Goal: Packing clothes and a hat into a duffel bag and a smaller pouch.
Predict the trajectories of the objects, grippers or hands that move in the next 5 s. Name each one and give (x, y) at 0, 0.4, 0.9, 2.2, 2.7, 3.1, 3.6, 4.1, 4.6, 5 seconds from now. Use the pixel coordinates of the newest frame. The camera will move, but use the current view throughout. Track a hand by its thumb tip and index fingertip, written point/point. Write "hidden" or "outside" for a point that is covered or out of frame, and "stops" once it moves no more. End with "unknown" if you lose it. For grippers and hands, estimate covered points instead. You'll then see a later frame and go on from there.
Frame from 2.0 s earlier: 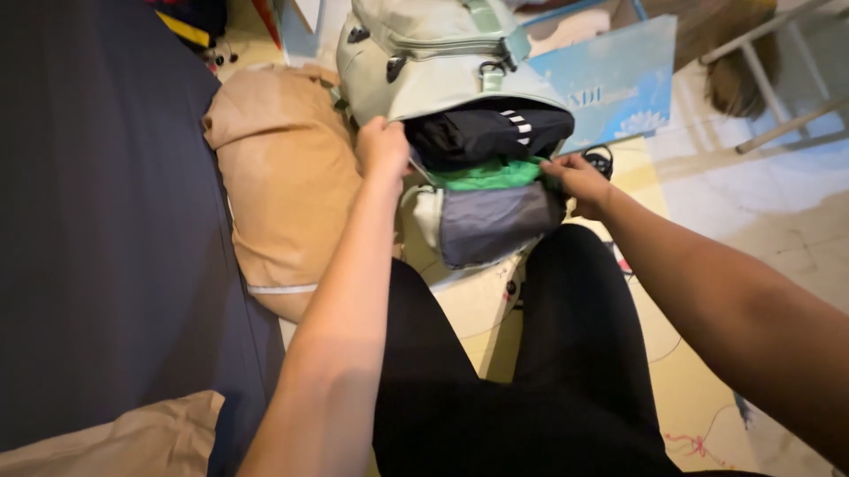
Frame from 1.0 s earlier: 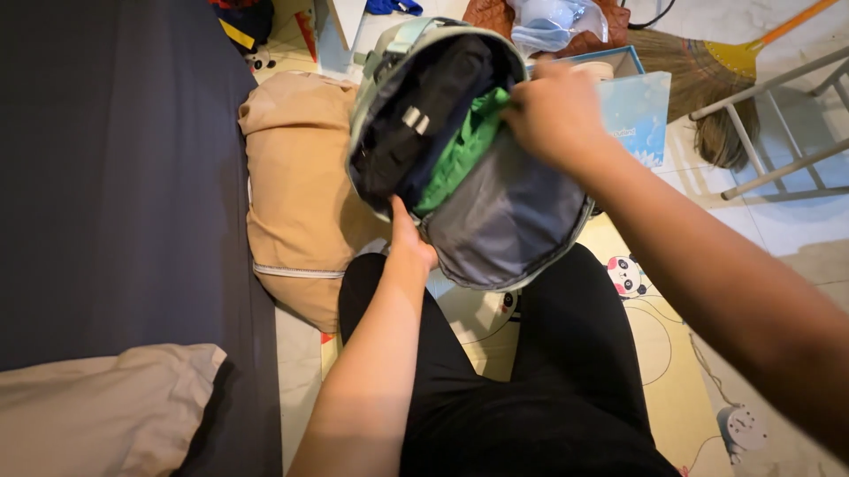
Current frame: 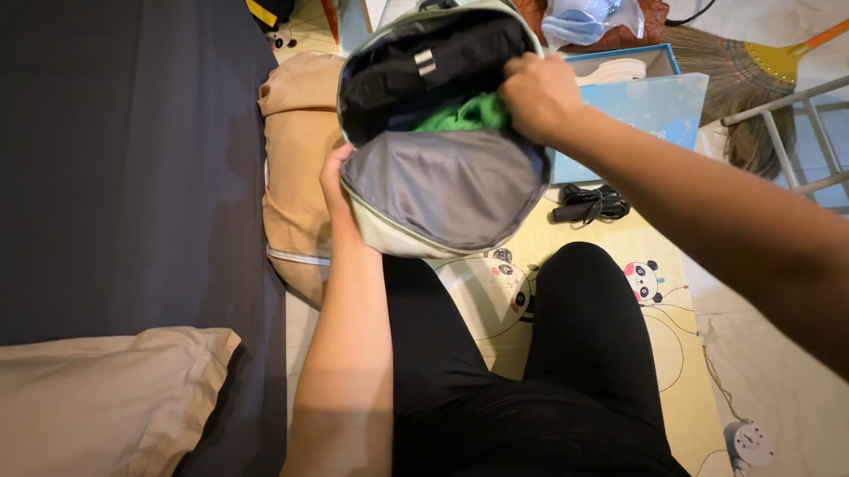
pale green duffel bag: (442, 113) (414, 87) (422, 88) (477, 70) (484, 47) (486, 63) (530, 62) (549, 77) (540, 88) (475, 81)
left hand: (345, 147)/(365, 150) (357, 116)/(344, 112) (435, 71)/(353, 45) (435, 39)/(423, 35) outside outside outside (514, 3)/outside (525, 20)/(530, 9) (365, 26)/(368, 9)
right hand: (520, 102)/(505, 92) (530, 125)/(504, 87) (481, 113)/(506, 116) outside (507, 44)/(499, 67) (506, 30)/(509, 43) (612, 23)/(625, 49) (569, 42)/(566, 21) (558, 13)/(572, 8) (581, 24)/(579, 42)

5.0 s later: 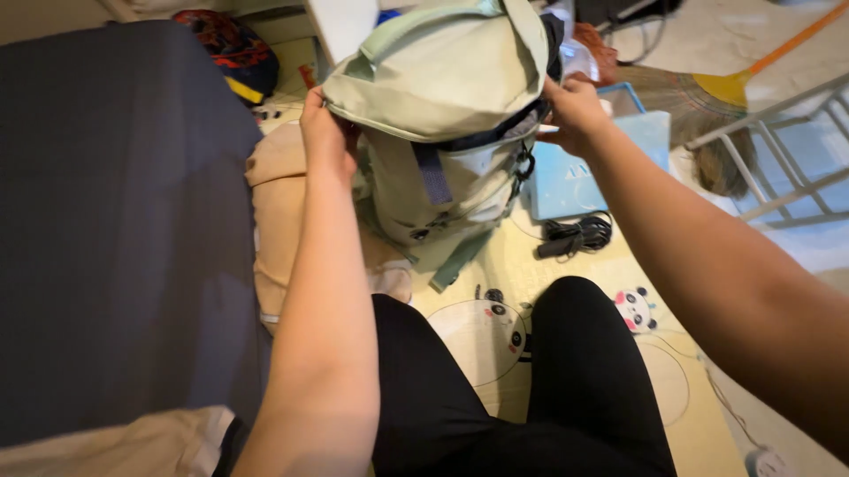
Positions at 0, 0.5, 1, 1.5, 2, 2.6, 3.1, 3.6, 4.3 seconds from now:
pale green duffel bag: (444, 133) (468, 96) (479, 104) (464, 106) (452, 103) (434, 103) (462, 106) (465, 114) (482, 115)
left hand: (337, 91)/(338, 77) (465, 134)/(445, 75) (426, 90)/(435, 43) (430, 93)/(430, 78) (530, 86)/(527, 73) (500, 66)/(493, 53) (430, 68)/(420, 64) (390, 84)/(382, 83) (419, 67)/(413, 74)
right hand: (538, 76)/(539, 91) (544, 74)/(527, 73) (435, 137)/(445, 141) (553, 30)/outside (532, 54)/(535, 61) (486, 38)/(493, 71) (520, 20)/(517, 72) (488, 86)/(484, 121) (505, 87)/(518, 90)

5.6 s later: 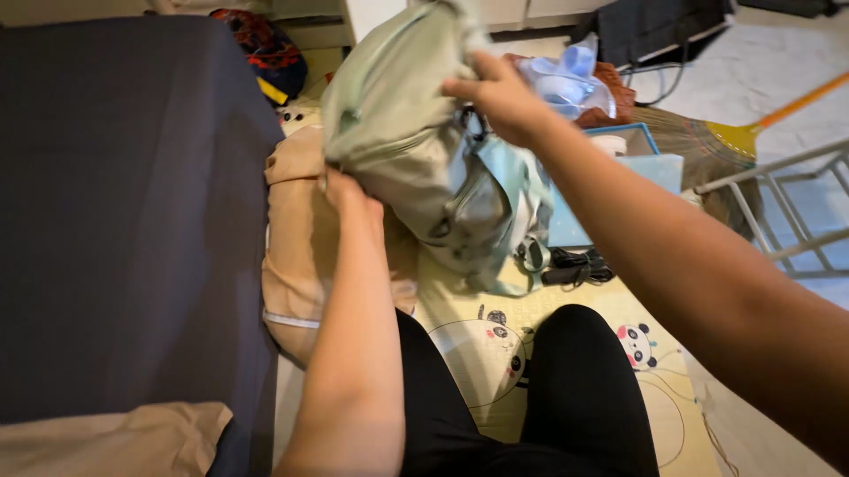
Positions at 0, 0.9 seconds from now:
pale green duffel bag: (438, 152) (387, 168)
left hand: (324, 160)/(336, 150) (365, 181)/(291, 195)
right hand: (442, 90)/(440, 63) (393, 214)/(387, 159)

